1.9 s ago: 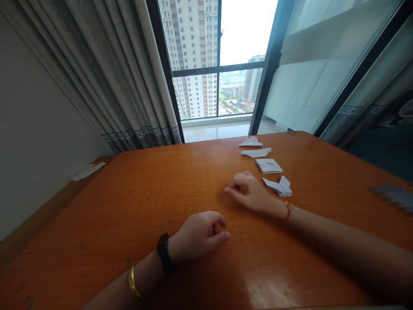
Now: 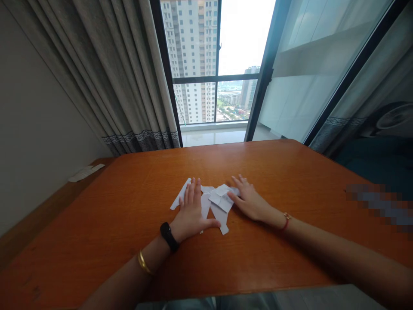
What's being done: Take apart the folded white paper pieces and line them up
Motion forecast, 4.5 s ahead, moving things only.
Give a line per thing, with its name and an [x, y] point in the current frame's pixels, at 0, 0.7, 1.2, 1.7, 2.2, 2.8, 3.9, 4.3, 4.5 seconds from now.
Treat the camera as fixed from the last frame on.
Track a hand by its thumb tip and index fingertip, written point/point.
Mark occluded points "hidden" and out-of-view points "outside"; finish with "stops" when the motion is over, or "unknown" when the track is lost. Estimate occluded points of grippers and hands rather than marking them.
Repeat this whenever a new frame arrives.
long folded white paper: [218, 217] [176, 199] [152, 186] [156, 186] [158, 186] [137, 182] stops
square folded white paper: [221, 198] [169, 174] [175, 176] [172, 170] [172, 170] [166, 168] [157, 168] stops
bird-shaped folded white paper: [235, 192] [192, 184] [196, 179] [197, 178] [197, 178] [197, 178] [140, 175] hidden hidden
left hand: [223, 227]/[200, 181] [175, 180]/[165, 170] [183, 200]/[173, 172] [156, 177]/[144, 164] [154, 170]/[155, 164] [176, 173]/[175, 168] [151, 170]/[138, 162] [217, 216]/[224, 204] [215, 214]/[220, 213]
right hand: [228, 192]/[232, 178] [188, 179]/[186, 169] [172, 183]/[179, 174] [222, 182]/[221, 173] [233, 201]/[227, 190] [232, 205]/[226, 194] [230, 209]/[223, 194] [231, 209]/[226, 210] [230, 212]/[229, 214]

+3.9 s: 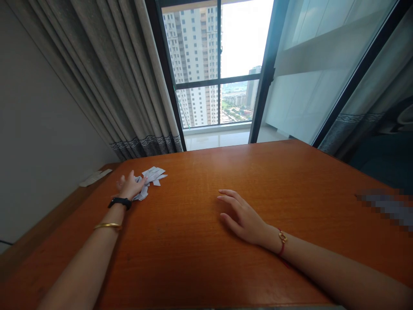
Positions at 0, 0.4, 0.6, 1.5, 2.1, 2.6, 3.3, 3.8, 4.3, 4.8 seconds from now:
left hand: [151, 175]/[139, 167] [212, 223]/[220, 210] [210, 221]/[216, 219] [209, 220]/[213, 218] [209, 224]/[214, 218] [209, 224]/[215, 220] stops
right hand: [226, 215]/[218, 199] [227, 216]/[222, 217] [226, 218]/[225, 221] [224, 218]/[236, 226] stops

